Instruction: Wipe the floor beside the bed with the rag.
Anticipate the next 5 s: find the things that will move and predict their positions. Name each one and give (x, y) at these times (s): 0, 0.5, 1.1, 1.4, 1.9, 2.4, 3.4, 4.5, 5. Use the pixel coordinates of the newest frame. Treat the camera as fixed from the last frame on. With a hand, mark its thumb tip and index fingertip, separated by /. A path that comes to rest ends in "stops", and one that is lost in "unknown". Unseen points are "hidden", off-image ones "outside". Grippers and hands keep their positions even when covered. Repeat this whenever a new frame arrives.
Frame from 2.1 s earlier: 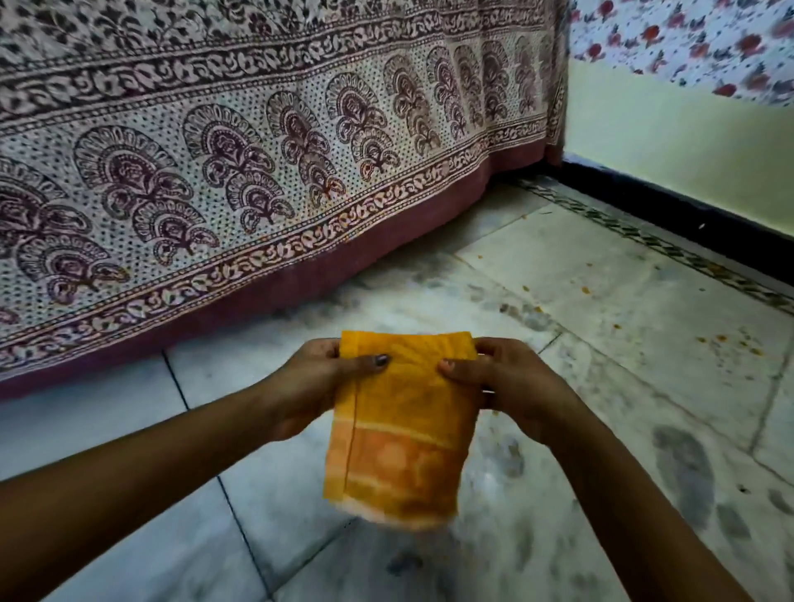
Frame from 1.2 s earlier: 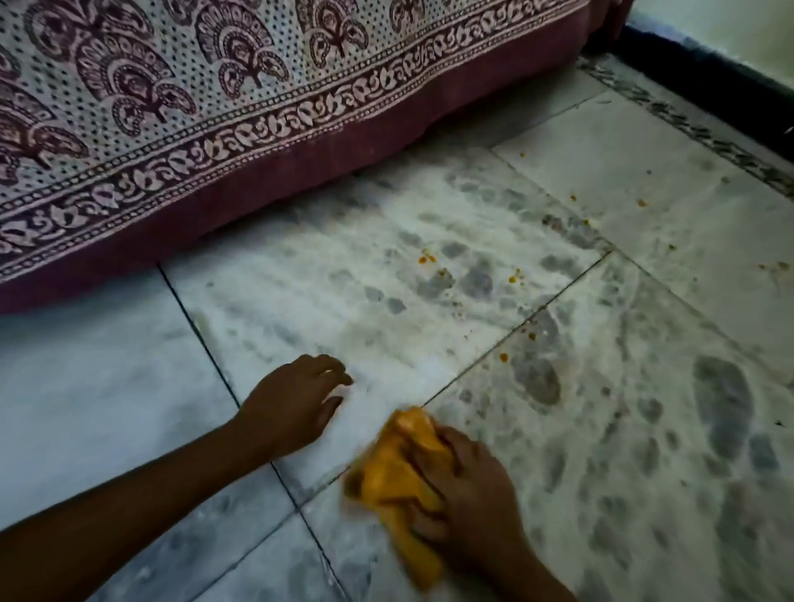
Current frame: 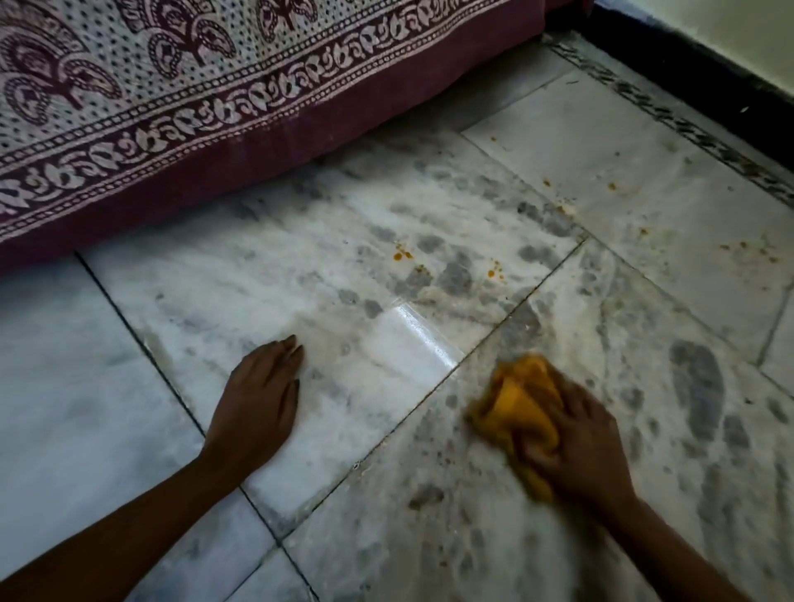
orange-yellow rag: (521, 416) (451, 463) (414, 402) (504, 377) (576, 365) (605, 309) (603, 350) (440, 214) (464, 184)
left hand: (294, 377)/(294, 352) (280, 376)/(288, 356) (351, 279)/(368, 261) (422, 276)/(416, 244) (442, 363)/(432, 333) (439, 345)/(422, 330) (465, 320)/(451, 307) (393, 318)/(381, 307) (373, 323)/(361, 314)
right hand: (513, 439)/(521, 377) (447, 496)/(437, 423) (411, 441)/(410, 368) (614, 326)/(600, 284) (564, 355)/(570, 322) (591, 329)/(596, 299) (594, 386)/(577, 346) (437, 244)/(445, 224) (447, 203)/(468, 196)

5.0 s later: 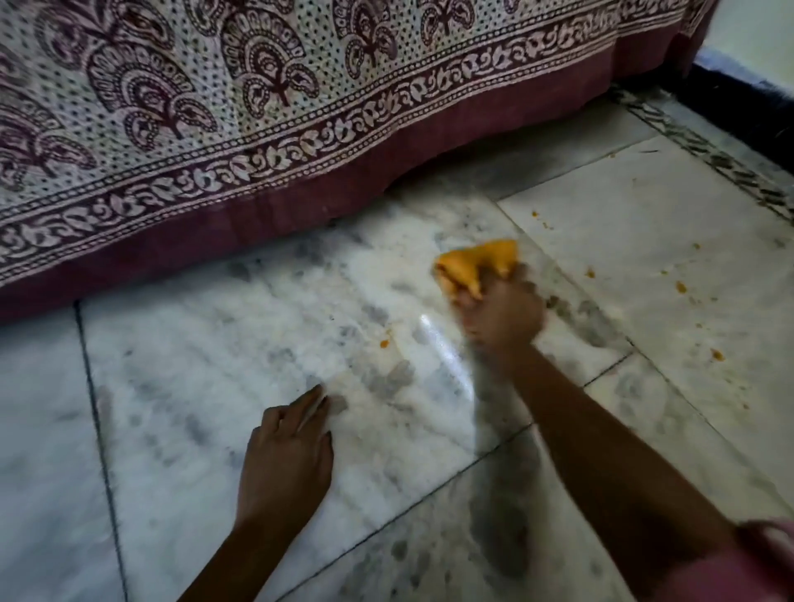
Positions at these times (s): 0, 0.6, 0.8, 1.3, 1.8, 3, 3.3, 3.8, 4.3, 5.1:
orange-yellow rag: (476, 271) (462, 271) (339, 346) (349, 342) (389, 331) (513, 355) (388, 346) (433, 260) (566, 274) (487, 238)
left hand: (325, 431)/(325, 408) (303, 435)/(304, 421) (263, 401)/(281, 355) (246, 388)/(249, 336) (217, 361)/(228, 347) (311, 335)/(324, 315) (340, 302)/(355, 290) (337, 295)/(349, 284) (373, 313)/(390, 313) (375, 313)/(391, 315)
right hand: (457, 287)/(486, 279) (437, 291)/(466, 286) (342, 387)/(346, 339) (360, 313)/(368, 257) (378, 363)/(411, 322) (494, 362)/(524, 333) (381, 390)/(399, 339) (416, 273)/(444, 260) (536, 273)/(573, 256) (451, 248)/(476, 223)

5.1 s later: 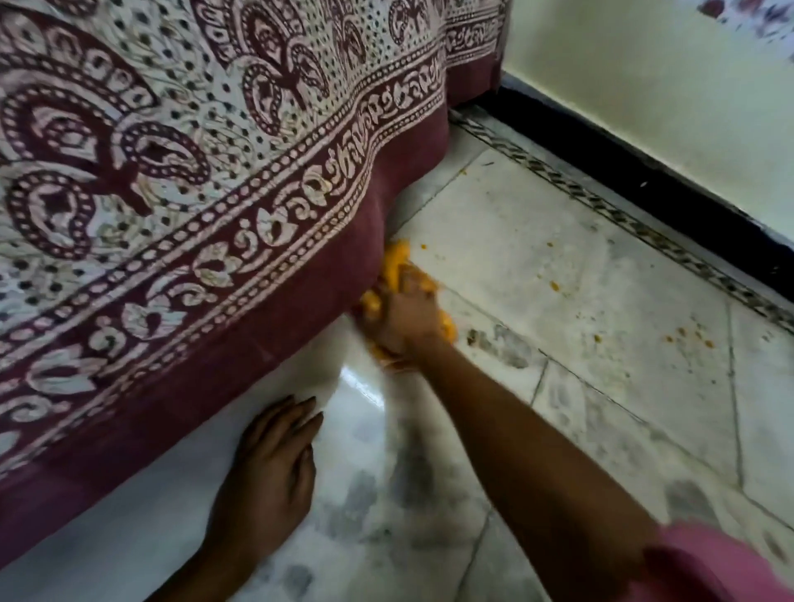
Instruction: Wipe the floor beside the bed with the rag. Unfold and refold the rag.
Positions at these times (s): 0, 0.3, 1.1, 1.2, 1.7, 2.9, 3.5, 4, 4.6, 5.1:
orange-yellow rag: (397, 292) (537, 444) (598, 409) (542, 375) (487, 498) (351, 494) hidden hidden hidden hidden
left hand: (309, 434)/(322, 418) (308, 442)/(317, 423) (348, 494)/(350, 461) (345, 502)/(345, 470) (267, 537)/(268, 510) (299, 470)/(302, 446) unknown
right hand: (359, 309)/(374, 272) (532, 488)/(533, 422) (568, 409)/(590, 376) (510, 378)/(531, 345) (488, 548)/(470, 475) (372, 479)/(378, 455) unknown

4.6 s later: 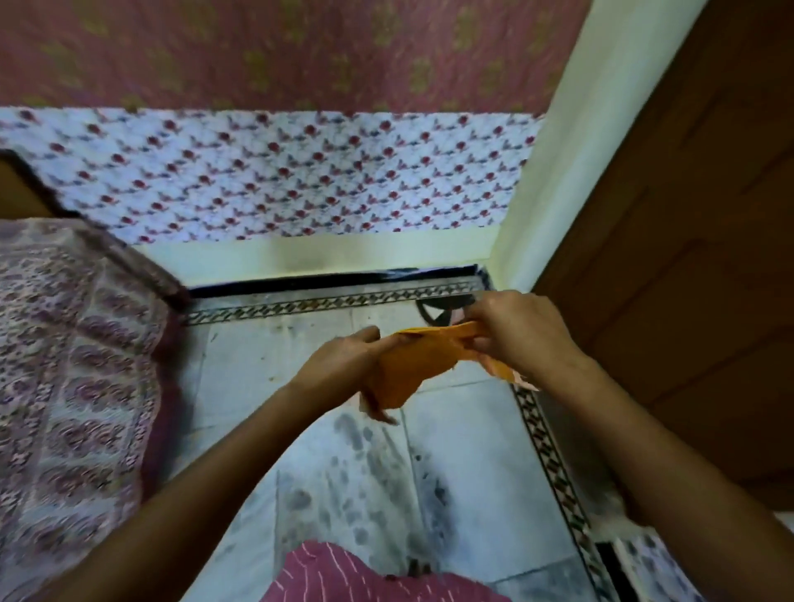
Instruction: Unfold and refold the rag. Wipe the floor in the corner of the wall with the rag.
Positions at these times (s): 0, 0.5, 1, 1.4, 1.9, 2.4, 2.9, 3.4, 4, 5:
orange-yellow rag: (424, 360) (503, 275) (506, 187) (504, 208) (453, 268) (398, 345) (401, 377) (402, 358) (405, 359) (416, 341)
left hand: (389, 358)/(415, 324) (490, 281)/(500, 229) (516, 172)/(524, 154) (446, 185)/(481, 202) (449, 259)/(435, 279) (396, 352)/(381, 333) (398, 377)/(390, 375) (388, 392)/(384, 389) (391, 386)/(387, 381) (406, 365)/(401, 359)
right hand: (459, 332)/(460, 316) (534, 269)/(530, 258) (521, 204)/(516, 173) (495, 177)/(488, 180) (453, 252)/(448, 254) (407, 341)/(399, 335) (401, 381)/(393, 367) (401, 364)/(399, 349) (405, 365)/(403, 353) (415, 346)/(416, 336)

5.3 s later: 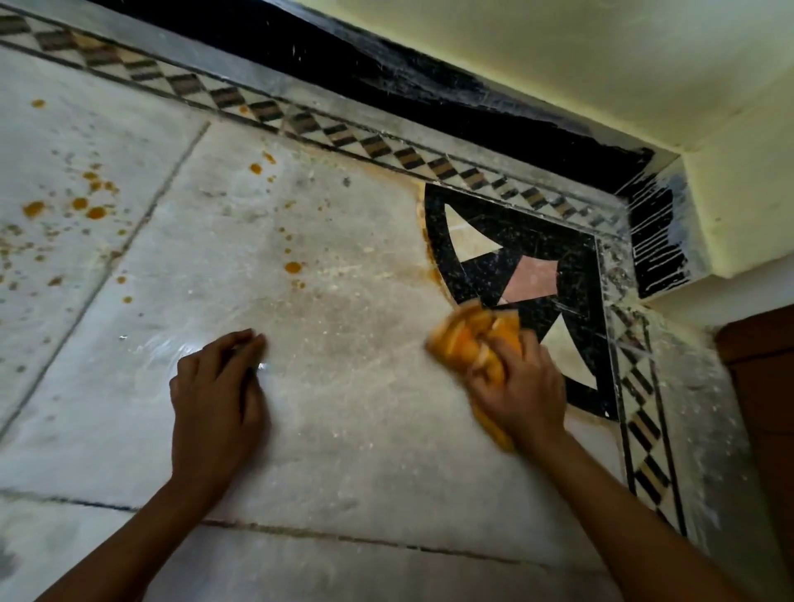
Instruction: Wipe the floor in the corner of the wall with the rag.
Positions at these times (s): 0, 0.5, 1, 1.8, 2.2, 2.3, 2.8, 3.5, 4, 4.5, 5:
orange-yellow rag: (479, 354) (445, 327) (335, 377) (324, 308) (175, 465) (250, 381) (160, 469) (186, 393) (233, 350) (324, 202) (350, 188)
left hand: (250, 377)/(263, 342) (241, 379)/(251, 346) (163, 422)/(171, 387) outside outside outside outside outside outside/(18, 330) (232, 342)/(214, 304) (246, 368)/(225, 320)
right hand: (469, 363)/(483, 332) (431, 338)/(448, 307) (328, 411)/(328, 359) (307, 331)/(321, 278) (190, 533)/(161, 465) (254, 430)/(247, 365) (176, 539)/(155, 470) (185, 416)/(122, 344) (209, 374)/(183, 289) (313, 220)/(311, 180) (340, 198)/(343, 164)

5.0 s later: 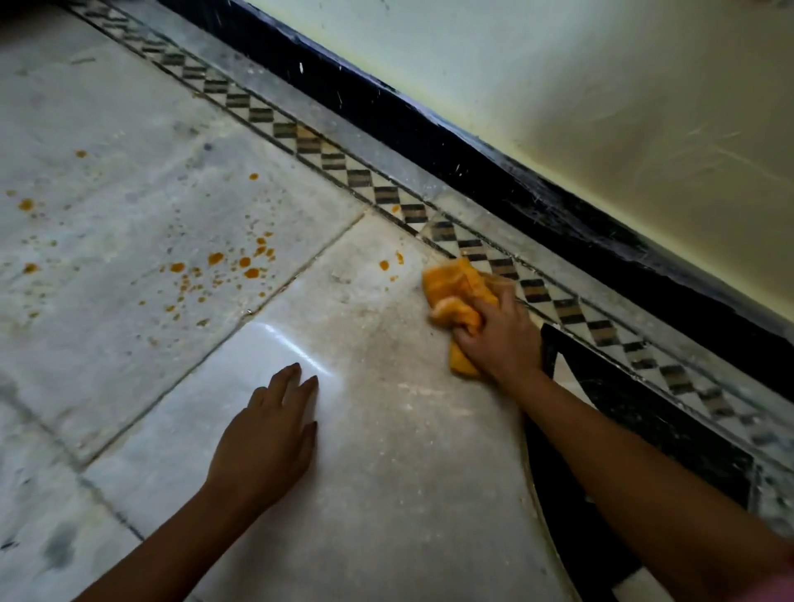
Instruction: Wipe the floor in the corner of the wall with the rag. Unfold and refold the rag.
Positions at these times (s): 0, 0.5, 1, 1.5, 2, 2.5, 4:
orange-yellow rag: (462, 308) (467, 297) (436, 309) (331, 329) (254, 300) (280, 262) outside
left hand: (301, 454)/(303, 399) (314, 412)/(307, 367) (279, 381)/(262, 342) (250, 395)/(238, 352) (247, 391)/(218, 343) (243, 427)/(215, 379) outside
right hand: (448, 316)/(464, 283) (456, 308)/(472, 277) (422, 330)/(435, 284) (326, 362)/(323, 322) (243, 325)/(253, 287) (259, 289)/(281, 261) outside

